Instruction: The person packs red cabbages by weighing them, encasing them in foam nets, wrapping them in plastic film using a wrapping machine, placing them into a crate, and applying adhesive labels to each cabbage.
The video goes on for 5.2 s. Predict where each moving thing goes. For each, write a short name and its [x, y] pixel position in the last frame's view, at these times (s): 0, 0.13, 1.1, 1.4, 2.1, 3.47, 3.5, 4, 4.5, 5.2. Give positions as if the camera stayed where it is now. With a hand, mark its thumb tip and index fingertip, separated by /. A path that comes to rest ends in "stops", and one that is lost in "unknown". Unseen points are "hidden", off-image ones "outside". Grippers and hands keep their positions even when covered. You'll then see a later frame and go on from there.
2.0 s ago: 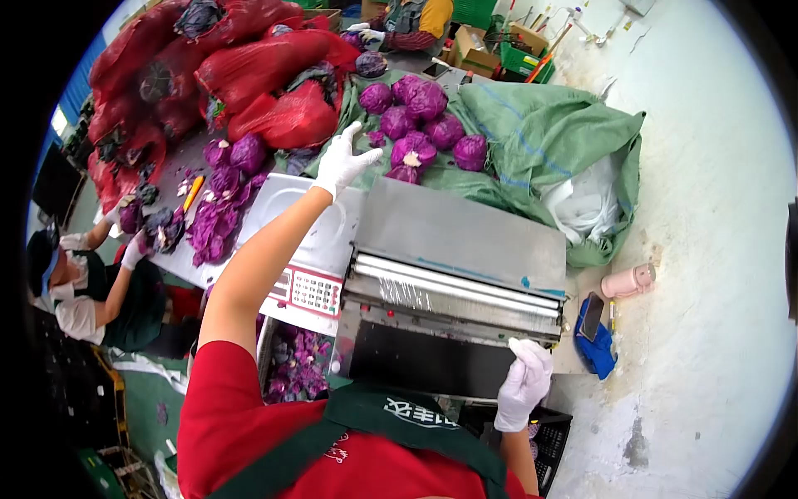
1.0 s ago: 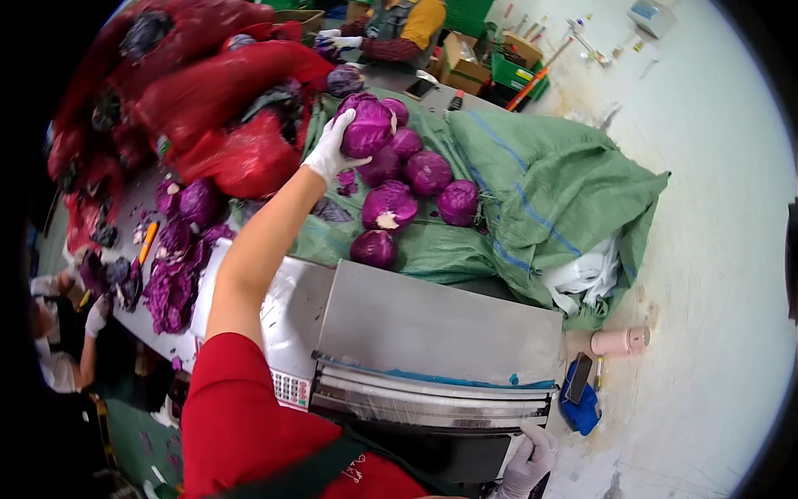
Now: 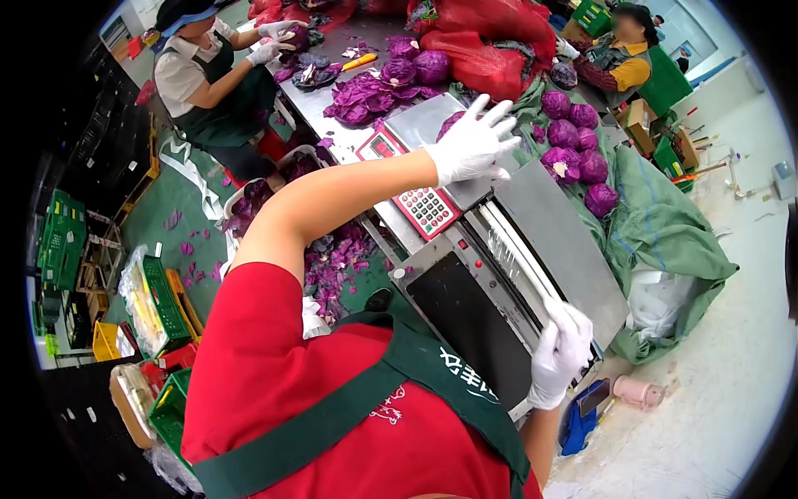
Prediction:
red cabbage: [456, 127] [456, 127] [456, 127] [456, 127] [456, 127] [456, 127] [456, 127] [435, 166] [470, 268] [594, 275]
white foam net: hidden hidden hidden [693, 291] [593, 366] [469, 120] [470, 121] [428, 158] [485, 260] [599, 279]
left hand: [502, 176]/[517, 138] [548, 195]/[557, 157] [548, 182]/[540, 163] [542, 184]/[534, 167] [579, 346]/[573, 351] [427, 98]/[420, 99] [425, 96]/[418, 97] [433, 133]/[454, 158] [465, 181]/[496, 214] [608, 236]/[612, 237]
right hand: [557, 320]/[554, 301] [508, 290]/[510, 259] [660, 298]/[662, 295] [691, 298]/[692, 299] [607, 339]/[607, 337] [516, 133]/[515, 140] [518, 126]/[517, 134] [475, 142]/[467, 137] [559, 250]/[530, 230] [616, 269]/[609, 251]

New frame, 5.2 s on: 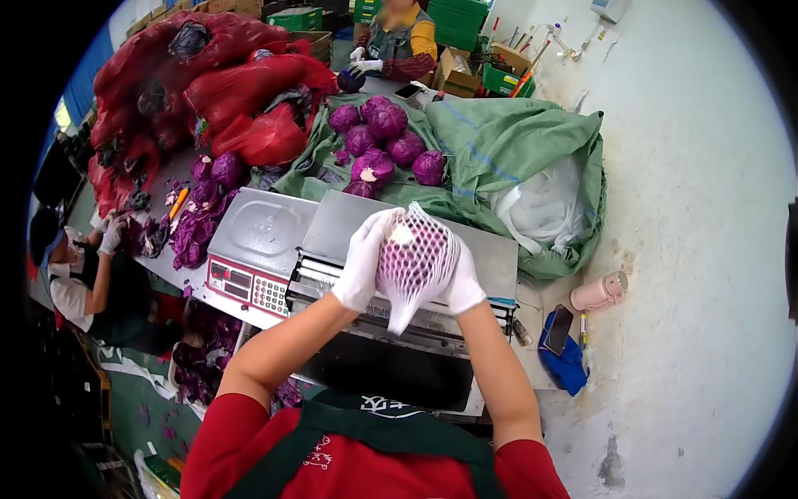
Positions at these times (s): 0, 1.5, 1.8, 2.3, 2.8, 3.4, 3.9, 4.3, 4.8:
red cabbage: [410, 258] [429, 251] [427, 248] [414, 350] [403, 376] [384, 414] [376, 456] [420, 464] [486, 498]
white foam net: [414, 259] [429, 253] [428, 248] [416, 350] [403, 376] [384, 414] [379, 455] [424, 463] [486, 498]
clear plastic film: hidden [418, 314] [427, 253] [407, 335] [394, 371] [384, 414] [378, 452] [420, 462] [486, 498]
left hand: [388, 217]/[401, 212] [326, 267]/[336, 276] [397, 259]/[411, 195] [395, 303]/[409, 337] [328, 373]/[330, 372] [364, 416]/[376, 412] [421, 417]/[427, 409] [473, 442]/[479, 436] [454, 452]/[451, 451]
right hand: [442, 230]/[422, 220] [516, 316]/[516, 316] [480, 240]/[471, 213] [433, 377]/[428, 346] [462, 403]/[450, 391] [416, 412]/[407, 414] [385, 439]/[386, 416] [479, 485]/[475, 455] outside/[499, 498]

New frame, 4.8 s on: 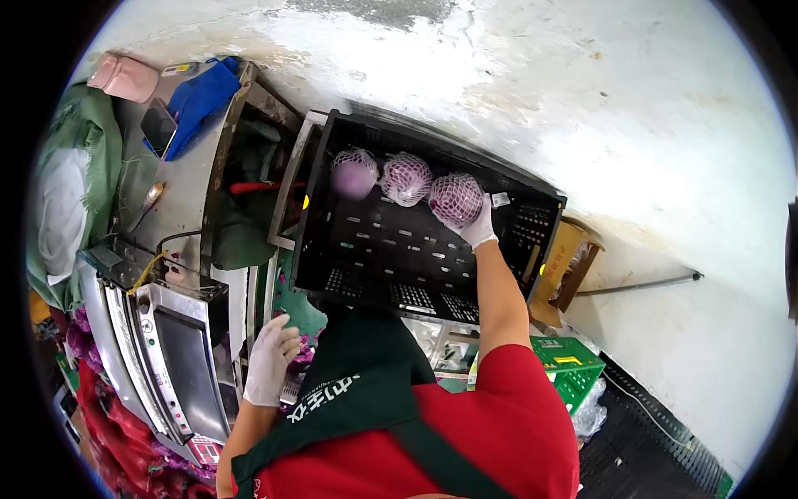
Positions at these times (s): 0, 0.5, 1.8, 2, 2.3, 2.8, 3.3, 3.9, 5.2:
red cabbage: [455, 200] [426, 206] [426, 206] [426, 206] [426, 206] hidden hidden hidden hidden
red cabbage with white stem: [101, 357] [101, 357] [124, 431] [160, 454] [166, 444] [156, 455] [160, 456] [160, 456] [189, 465]
white foam net: [455, 200] [426, 206] [426, 206] [426, 206] [426, 206] hidden hidden hidden hidden
white foam net: hidden hidden hidden hidden hidden [46, 295] [103, 401] [167, 436] [185, 449]
clear plastic film: [455, 200] [426, 206] [426, 206] [426, 206] [426, 206] hidden hidden hidden hidden
left hand: [275, 328]/[283, 318] [211, 372]/[223, 355] [116, 437]/[118, 420] [144, 456]/[156, 445] [159, 451]/[157, 448] [151, 456]/[146, 461] [121, 447]/[123, 444] [143, 465]/[143, 466] [186, 468]/[177, 456]
right hand: [490, 191]/[458, 185] [426, 186]/[433, 178] [198, 260]/[206, 269] [180, 254]/[190, 261] [74, 273]/[77, 267] unknown

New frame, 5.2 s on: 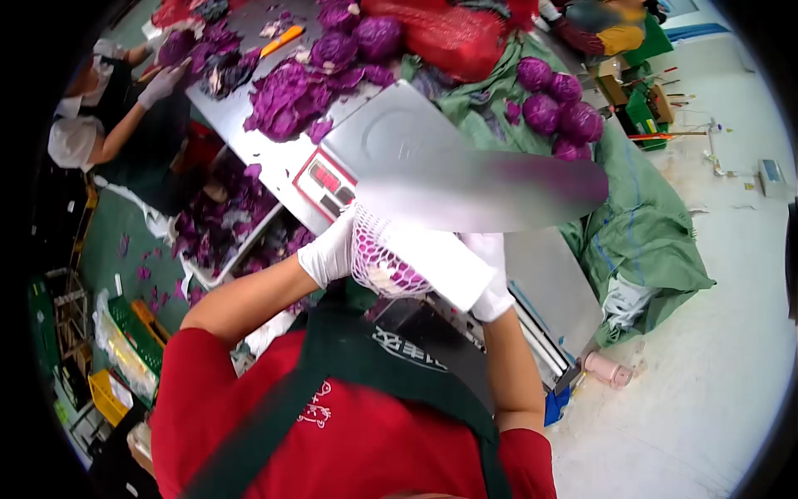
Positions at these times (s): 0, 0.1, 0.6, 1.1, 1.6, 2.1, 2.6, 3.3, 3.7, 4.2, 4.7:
red cabbage with white stem: [397, 253] [391, 282] [437, 404] [511, 404] [565, 302] [572, 315] [568, 310] [568, 310] [572, 304] [499, 395] [493, 396]
white foam net: [411, 253] [405, 274] [446, 383] [507, 396] [564, 301] [573, 312] [567, 312] [567, 312] [572, 304] [500, 395] [494, 396]
clear plastic film: hidden hidden hidden hidden hidden hidden [532, 355] [597, 382] [573, 310] [506, 386] [494, 394]
left hand: [377, 192]/[407, 202] [376, 209]/[409, 228] [445, 322]/[467, 337] [508, 389]/[510, 382] [598, 299]/[600, 287] [581, 334]/[597, 325] [498, 291]/[524, 293] [577, 335]/[578, 322] [561, 325]/[588, 277] [514, 364]/[503, 398] [462, 391]/[456, 395]
right hand: [459, 213]/[450, 219] [471, 250]/[459, 253] [536, 416]/[493, 372] [562, 400]/[550, 391] [601, 302]/[595, 294] [586, 337]/[605, 328] [578, 383]/[590, 372] [623, 396]/[624, 398] [566, 323]/[593, 292] [527, 409]/[508, 388] [513, 422]/[505, 412]

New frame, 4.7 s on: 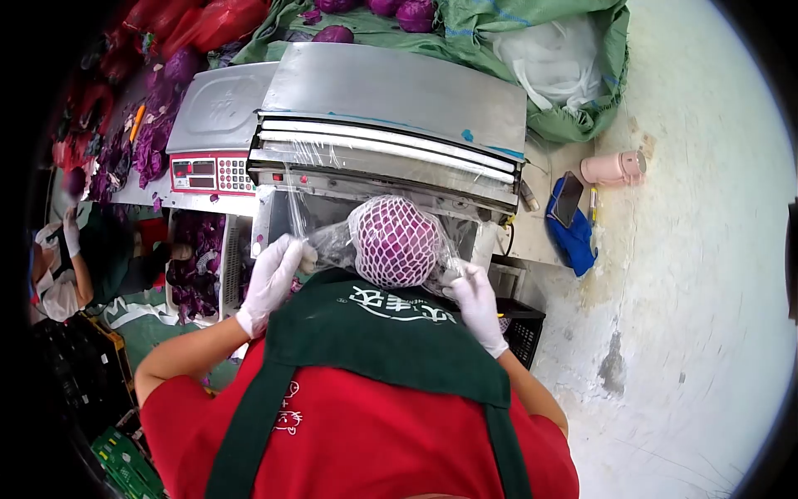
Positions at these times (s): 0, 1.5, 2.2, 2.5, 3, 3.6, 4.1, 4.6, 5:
red cabbage with white stem: [394, 242] [372, 355] [457, 394] [467, 395] hidden hidden hidden hidden hidden
red cabbage: outside outside outside outside outside outside outside [223, 89] [219, 94]
white foam net: [394, 242] [373, 356] [457, 394] [467, 395] hidden hidden hidden hidden hidden
clear plastic film: [382, 237] [378, 361] [458, 395] [468, 396] hidden hidden hidden hidden hidden
left hand: [301, 244]/[311, 256] [430, 298]/[430, 295] [469, 345]/[463, 345] [466, 343]/[462, 342] [423, 257]/[427, 240] outside outside [228, 104]/[212, 64] [210, 107]/[194, 86]
right hand: [460, 270]/[450, 263] [435, 384]/[426, 325] [468, 410]/[465, 398] [478, 397]/[482, 397] [512, 321]/[515, 315] [496, 267]/[485, 270] [496, 276]/[486, 279] [499, 264]/[484, 267] [555, 160]/[553, 158]

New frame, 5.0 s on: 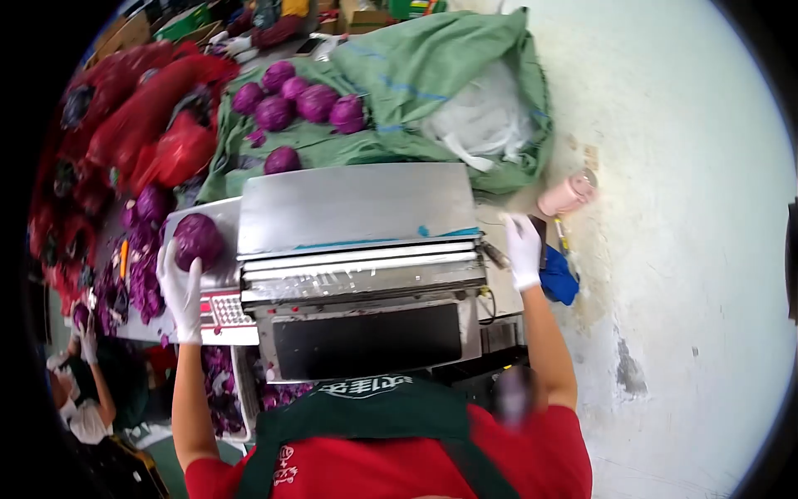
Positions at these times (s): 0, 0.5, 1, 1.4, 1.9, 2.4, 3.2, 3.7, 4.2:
red cabbage: [197, 241] [196, 245] [196, 245] [196, 245] [196, 245] [196, 245] [197, 346] [303, 390] [340, 234]
white foam net: hidden [467, 110] [384, 267] [381, 351] [294, 365] [176, 244] [187, 351] [293, 393] [338, 238]
left hand: [194, 261]/[174, 242] [177, 332]/[175, 324] [337, 279]/[302, 251] [316, 312]/[309, 297] [208, 312]/[214, 309] [150, 256]/[152, 261] [159, 323]/[204, 312] [235, 365]/[251, 342] [285, 212]/[296, 196]
right hand: [507, 221]/[505, 219] [473, 120]/[472, 118] [394, 230]/[395, 232] [354, 301]/[343, 315] [241, 319]/[235, 305] [198, 207]/[207, 207] [179, 303]/[180, 319] [318, 345]/[305, 341] [379, 193]/[344, 196]

